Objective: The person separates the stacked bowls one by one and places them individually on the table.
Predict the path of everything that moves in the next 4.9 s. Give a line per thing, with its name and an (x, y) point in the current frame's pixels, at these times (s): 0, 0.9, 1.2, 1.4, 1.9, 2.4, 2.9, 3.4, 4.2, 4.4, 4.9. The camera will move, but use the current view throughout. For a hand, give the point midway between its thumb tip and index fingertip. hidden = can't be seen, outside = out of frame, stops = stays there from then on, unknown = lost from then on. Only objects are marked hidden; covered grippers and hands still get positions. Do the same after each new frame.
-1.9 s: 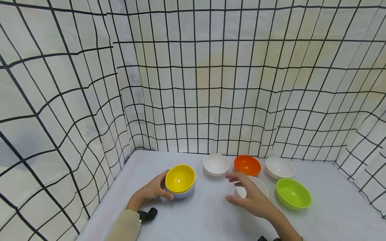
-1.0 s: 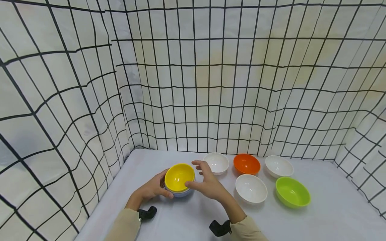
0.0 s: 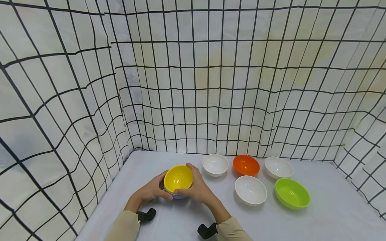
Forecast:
yellow bowl: (179, 179) (178, 179) (179, 179) (179, 180) (179, 180) (179, 179) (179, 179) (180, 177) (186, 170) (189, 168) (195, 165)
right hand: (174, 176) (174, 178) (174, 178) (174, 178) (173, 178) (172, 178) (172, 179) (174, 175) (180, 168) (182, 166) (189, 164)

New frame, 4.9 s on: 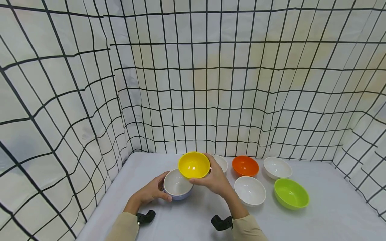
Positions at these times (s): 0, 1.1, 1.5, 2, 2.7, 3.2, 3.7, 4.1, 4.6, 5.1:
yellow bowl: (194, 166) (202, 182) (204, 183) (206, 189) (211, 191) (210, 191) (212, 190) (212, 190) (212, 190) (215, 191)
right hand: (188, 165) (197, 181) (199, 182) (200, 188) (204, 190) (204, 189) (205, 189) (205, 189) (206, 188) (204, 182)

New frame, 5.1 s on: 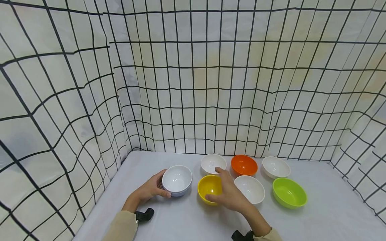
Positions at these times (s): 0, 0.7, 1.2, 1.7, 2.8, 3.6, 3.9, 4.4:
blue bowl: (177, 194) (178, 194) (176, 195) (177, 195) hidden (173, 191) (171, 188) (168, 182)
right hand: (203, 180) (184, 175) (173, 175) (173, 177) (171, 179) (172, 174) (175, 173) (176, 176)

